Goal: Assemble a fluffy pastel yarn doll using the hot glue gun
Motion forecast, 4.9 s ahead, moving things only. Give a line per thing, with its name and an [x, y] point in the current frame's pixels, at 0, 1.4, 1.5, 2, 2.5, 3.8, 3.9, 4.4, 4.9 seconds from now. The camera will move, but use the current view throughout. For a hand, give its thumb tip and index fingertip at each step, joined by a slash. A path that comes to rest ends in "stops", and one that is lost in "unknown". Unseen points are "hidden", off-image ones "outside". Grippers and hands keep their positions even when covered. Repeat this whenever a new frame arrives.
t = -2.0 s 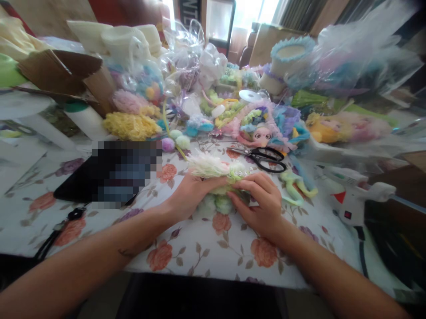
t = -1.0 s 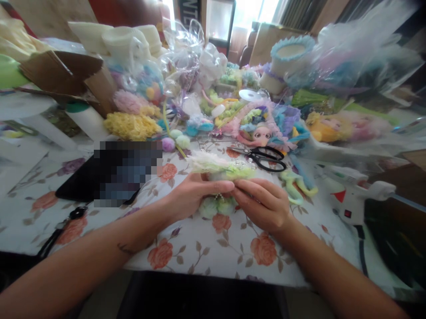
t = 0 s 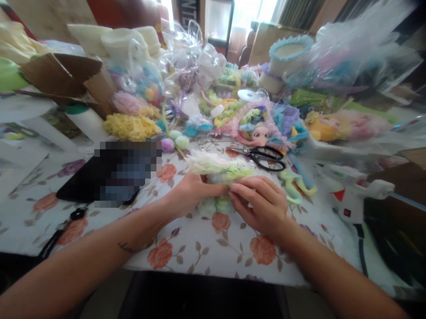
left hand: [236, 189]/[237, 178] [234, 185]/[238, 177] [234, 188]/[238, 178] [233, 194]/[237, 178] [233, 183]/[239, 173] [231, 180]/[237, 179] [231, 182]/[238, 179] [233, 181]/[236, 179] [224, 187]/[227, 181]
right hand: [233, 192]/[229, 193] [238, 190]/[233, 194] [237, 190]/[234, 193] [238, 189]/[229, 190] [239, 189]/[234, 192] [231, 196]/[227, 195] [232, 197]/[228, 195] [232, 198]/[226, 197] [222, 196]/[219, 194]

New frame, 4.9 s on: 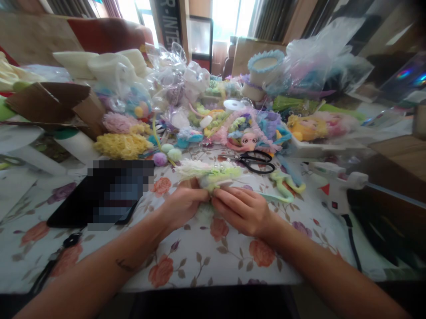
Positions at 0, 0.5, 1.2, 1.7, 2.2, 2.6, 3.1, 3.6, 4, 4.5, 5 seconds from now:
fluffy green and white yarn doll: [208, 182] [207, 181] [203, 174] [200, 171] [195, 172] [191, 172] [195, 175] stops
white hot glue gun: [337, 179] [337, 179] [337, 179] [337, 179] [365, 177] [262, 202] [257, 210] [255, 211] [253, 210] [255, 210] [256, 209]
left hand: [218, 195]/[220, 189] [218, 178]/[221, 183] [218, 180]/[212, 179] [214, 176]/[203, 178] unknown
right hand: [217, 204]/[215, 203] [218, 203]/[214, 202] [221, 212]/[220, 212] [348, 196]/[351, 194] [328, 186]/[322, 194] [242, 220]/[234, 222] [237, 224]/[238, 242] [235, 225]/[236, 240] [234, 225]/[236, 241] [236, 224]/[240, 253] [237, 221]/[238, 245]

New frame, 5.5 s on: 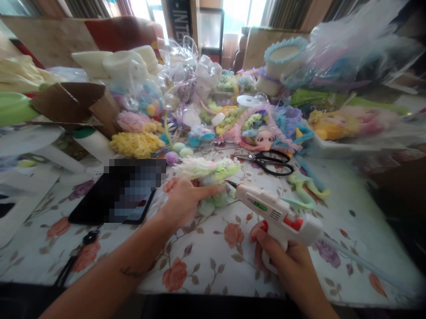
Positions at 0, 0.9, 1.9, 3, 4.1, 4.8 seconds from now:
right hand: [256, 227]/[256, 251] [256, 228]/[256, 250] [256, 227]/[258, 254] [255, 230]/[258, 259] [254, 231]/[259, 263] [256, 228]/[260, 258]

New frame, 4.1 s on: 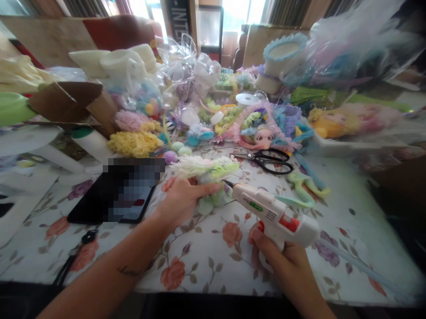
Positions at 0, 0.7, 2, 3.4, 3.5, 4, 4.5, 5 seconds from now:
white hot glue gun: [274, 215] [278, 212] [278, 211] [282, 211] [282, 211] [283, 211] [281, 213] [278, 217]
left hand: [226, 184]/[220, 179] [226, 184]/[220, 179] [226, 183]/[220, 180] [226, 182]/[216, 181] [226, 183]/[215, 182] [226, 182]/[216, 183] [225, 183]/[218, 181] [226, 183]/[213, 185]
right hand: [252, 230]/[258, 262] [254, 227]/[258, 257] [253, 227]/[259, 259] [255, 225]/[257, 254] [255, 225]/[257, 254] [256, 225]/[257, 250] [255, 228]/[258, 257] [254, 229]/[257, 256]

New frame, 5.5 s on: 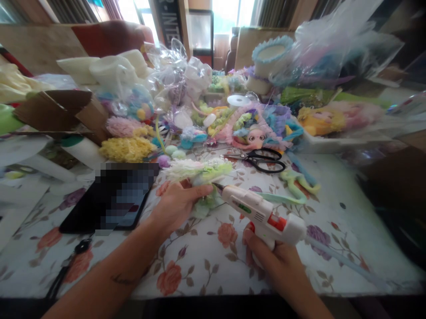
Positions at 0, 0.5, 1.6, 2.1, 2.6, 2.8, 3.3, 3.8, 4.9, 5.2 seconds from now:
fluffy green and white yarn doll: [200, 178] [199, 178] hidden hidden [199, 179] [196, 178] [192, 173] [196, 176] [201, 179] [201, 178]
white hot glue gun: [263, 215] [267, 214] [295, 214] [374, 184] [359, 178] stops
right hand: [246, 230]/[250, 251] [247, 227]/[252, 258] [272, 227]/[265, 235] [350, 190]/[348, 195] [354, 198]/[357, 200] [294, 198]/[294, 206] [213, 192]/[220, 186] [219, 191]/[225, 191] [216, 190]/[221, 192] [220, 188]/[221, 190]

